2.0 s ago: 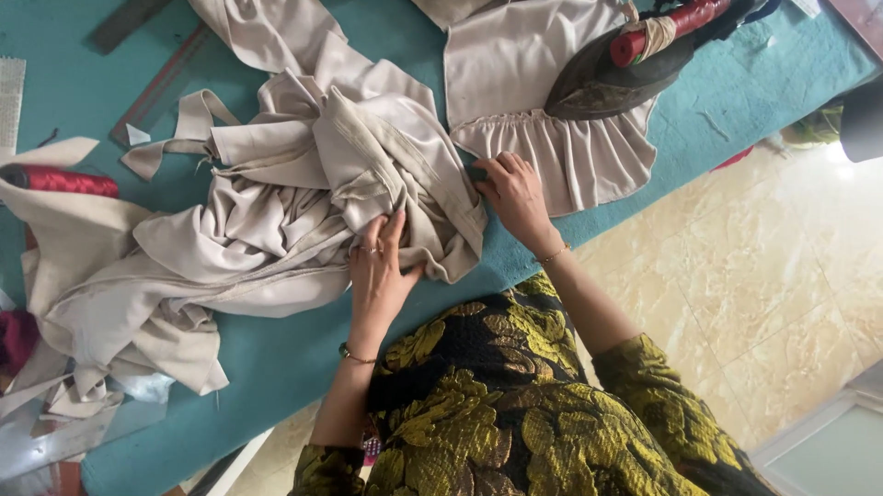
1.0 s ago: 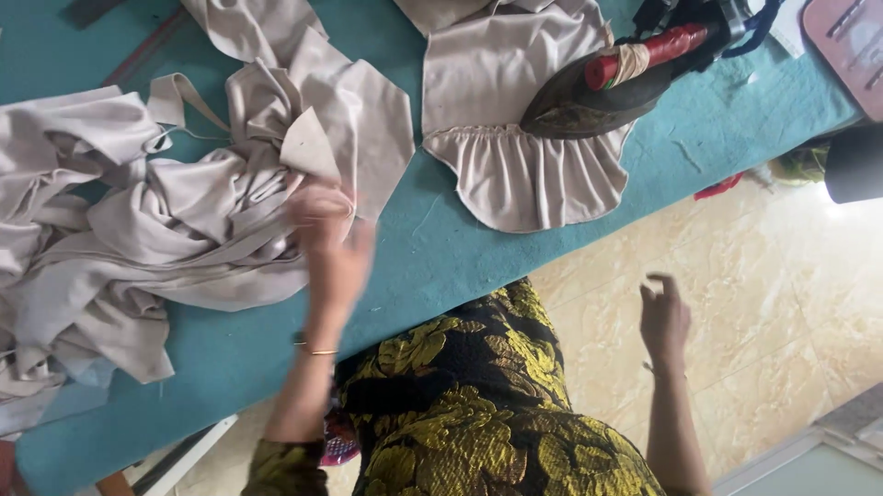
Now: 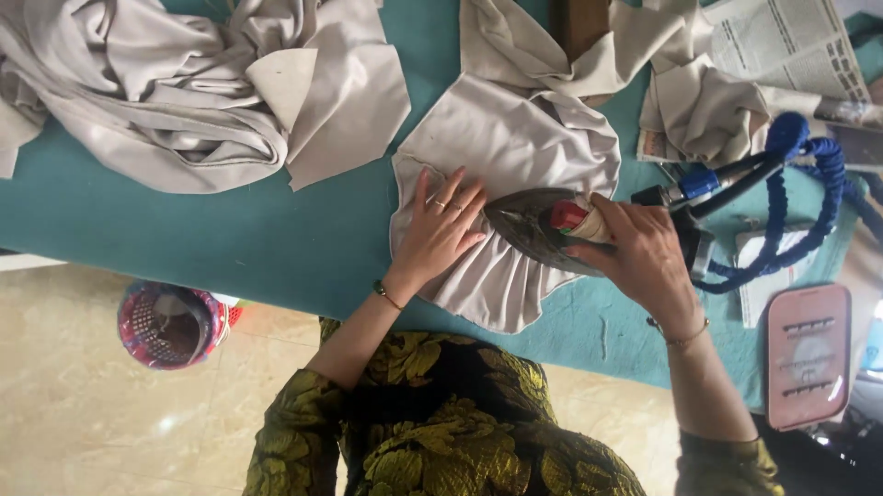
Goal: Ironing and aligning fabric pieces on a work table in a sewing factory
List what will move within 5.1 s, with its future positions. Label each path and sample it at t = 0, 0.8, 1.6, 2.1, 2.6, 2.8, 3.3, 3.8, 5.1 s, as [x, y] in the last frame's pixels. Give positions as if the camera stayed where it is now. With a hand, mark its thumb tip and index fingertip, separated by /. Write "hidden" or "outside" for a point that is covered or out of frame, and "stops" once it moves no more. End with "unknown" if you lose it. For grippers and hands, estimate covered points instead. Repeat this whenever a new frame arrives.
steam iron with red handle: [573, 231] [553, 224] [523, 205] [497, 196] [484, 188] [474, 183] [472, 183] [473, 181] [483, 200]
beige satin piece with gathered ruffle: [508, 172] [503, 169] [477, 157] [449, 147] [452, 159] [467, 187] [467, 187] [467, 187] [504, 186]
long beige satin offcut: [348, 85] [348, 85] [348, 85] [348, 85] [348, 85] [348, 85] [325, 82] stops
left hand: [483, 236]/[486, 196] [471, 221]/[468, 197] [431, 194]/[424, 173] [421, 179]/[406, 154] [406, 198]/[400, 187] [401, 195]/[390, 177] [255, 147]/[248, 141] [435, 260]/[422, 235] [458, 274]/[452, 255]
right hand: [569, 252]/[596, 197] [539, 227]/[573, 201] [505, 207]/[543, 178] [474, 196]/[520, 167] [456, 177]/[503, 158] [447, 173]/[492, 146] [442, 161]/[485, 136] [445, 171]/[482, 134] [461, 191]/[493, 158]

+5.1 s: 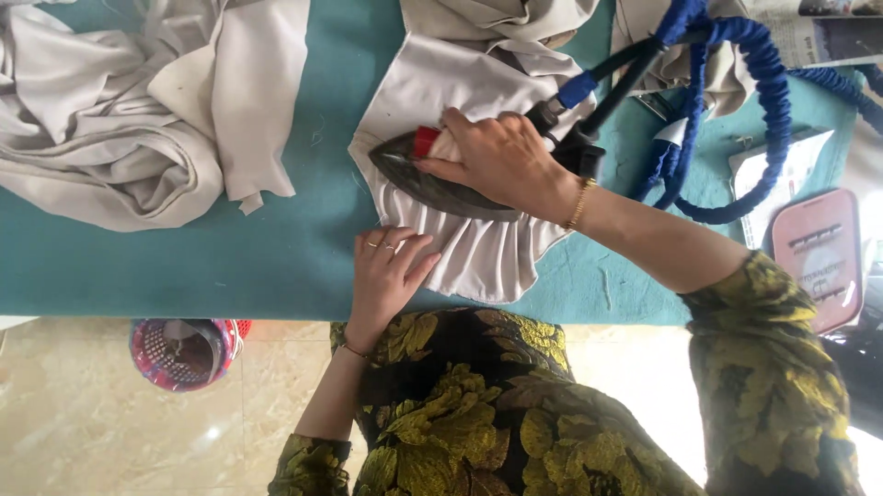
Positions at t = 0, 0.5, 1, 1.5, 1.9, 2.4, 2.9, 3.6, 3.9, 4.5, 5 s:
steam iron with red handle: [453, 174] [577, 234] [632, 254] [577, 220] [529, 191] [516, 179] [475, 163] stops
left hand: [440, 256]/[430, 238] [467, 226]/[453, 182] [482, 239]/[480, 195] [478, 237]/[475, 203] [449, 215]/[439, 184] [432, 205]/[424, 173] [429, 225]/[411, 217] [467, 303]/[436, 284] [479, 333]/[473, 304] [493, 337]/[490, 310] [513, 347]/[509, 316]
right hand: [424, 170]/[452, 128] [576, 244]/[601, 214] [632, 257]/[654, 228] [570, 220]/[604, 198] [519, 207]/[549, 171] [506, 192]/[544, 154] [461, 179]/[488, 139] [460, 151]/[507, 122] [459, 152]/[502, 117] [454, 151]/[495, 112] [457, 151]/[497, 105]

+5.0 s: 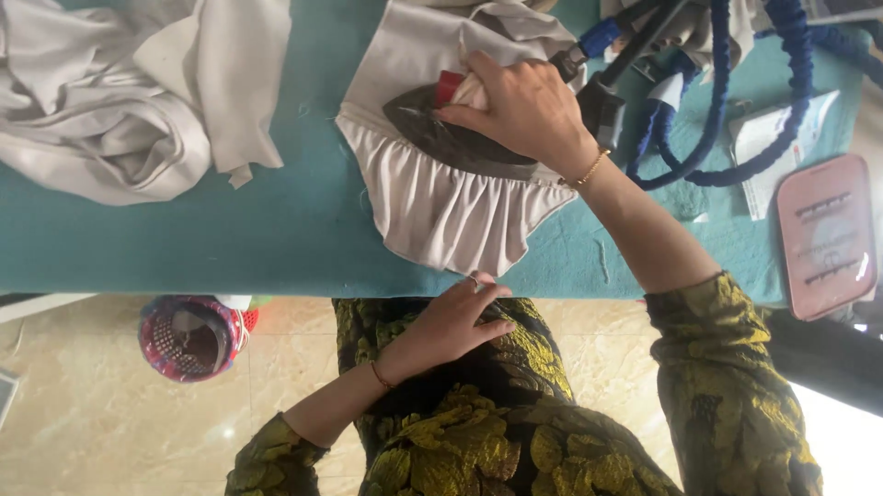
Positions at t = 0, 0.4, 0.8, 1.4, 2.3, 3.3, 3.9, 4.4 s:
steam iron with red handle: [462, 130] [458, 133] [457, 135] [456, 135] [455, 147] [499, 192] [771, 289] [828, 264]
beige satin piece with gathered ruffle: [453, 138] [451, 142] [449, 142] [451, 142] [449, 133] [464, 127] [467, 119] [467, 119]
left hand: [506, 323]/[501, 292] [472, 284]/[456, 243] [460, 272]/[453, 248] [482, 290]/[472, 280] [447, 253]/[427, 237] [413, 229]/[398, 214] [506, 225]/[506, 171] [463, 202]/[444, 153]
right hand: [440, 118]/[480, 70] [444, 115]/[480, 72] [444, 116]/[480, 76] [443, 116]/[481, 77] [439, 141]/[475, 97] [480, 204]/[507, 162] [802, 294]/[804, 277] [838, 264]/[873, 258]

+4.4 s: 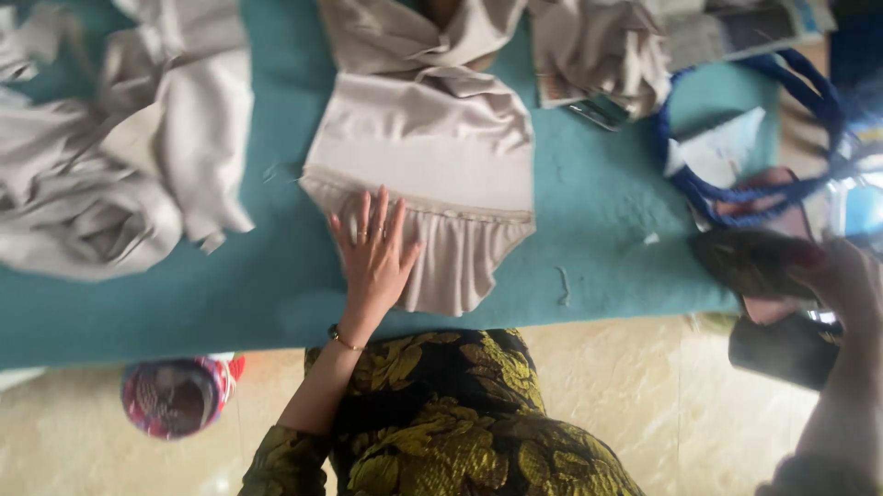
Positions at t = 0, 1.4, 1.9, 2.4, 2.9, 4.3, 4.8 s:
steam iron with red handle: [773, 266] [745, 263] [745, 263] [745, 263] [745, 263] hidden hidden
beige satin piece with gathered ruffle: [421, 168] [367, 229] [480, 277] [457, 256] [362, 250] [399, 282] [272, 225]
left hand: [425, 242]/[402, 199] [343, 243]/[346, 221] [386, 314]/[411, 253] [380, 227]/[382, 228] [285, 221]/[276, 174] [329, 316]/[307, 275] [142, 236]/[147, 232]
right hand: [779, 266]/[809, 257] [456, 383]/[455, 380] [636, 279]/[637, 270] [547, 264]/[568, 232] [422, 205]/[430, 188] unknown

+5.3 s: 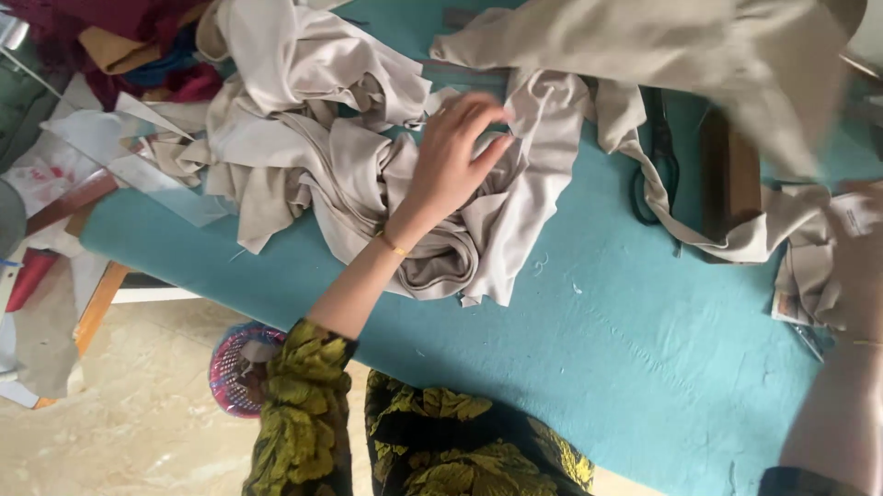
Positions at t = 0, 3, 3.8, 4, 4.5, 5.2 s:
beige satin piece with gathered ruffle: [676, 48] [608, 104] stops
beige satin bodice with seams: [315, 62] [311, 42] [599, 291] [591, 297] [567, 242] [650, 179]
brown rounded pressing pad: hidden [687, 391] [783, 483] stops
left hand: [511, 133]/[505, 124] [418, 67]/[408, 68] outside/[874, 457] [781, 438]/[784, 398] [711, 285]/[677, 249] [700, 338]/[725, 336]
right hand: [819, 205]/[837, 188] [775, 451]/[757, 446] [807, 450]/[819, 404] [836, 425]/[817, 427] [778, 398]/[829, 350] outside/[877, 264]

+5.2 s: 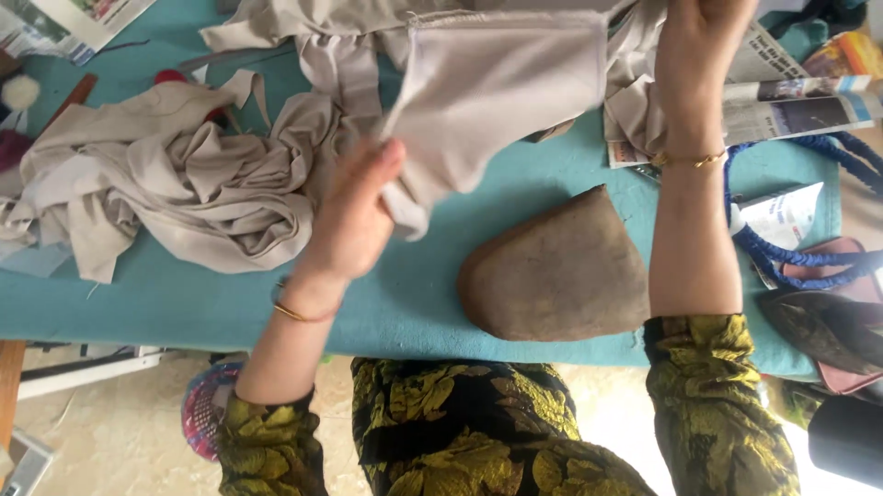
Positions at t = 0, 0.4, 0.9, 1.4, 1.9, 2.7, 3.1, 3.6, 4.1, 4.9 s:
steam iron with red handle: [831, 328] [831, 328] [831, 328] [831, 328] [831, 328] [831, 328] [831, 328] [831, 328] [831, 328] [855, 330]
beige satin bodice with seams: [476, 90] [473, 154] [467, 135] [574, 117] [570, 191] [561, 195] [565, 197] [573, 196] [570, 204] [584, 210]
left hand: [406, 174]/[414, 161] [434, 195]/[429, 199] [400, 104]/[389, 127] [536, 189]/[525, 202] [562, 338]/[558, 330] [592, 359]/[593, 352] [602, 388]/[601, 372] [597, 339]/[589, 290] [611, 334]/[587, 281] [640, 326]/[624, 280]
right hand: [590, 74]/[585, 68] [532, 178]/[533, 146] [588, 127]/[586, 121] [709, 126]/[713, 112] [686, 267]/[683, 253] [653, 314]/[664, 308] [626, 292]/[635, 263] [623, 310]/[639, 273] [632, 308]/[640, 277] [868, 340]/[876, 315]

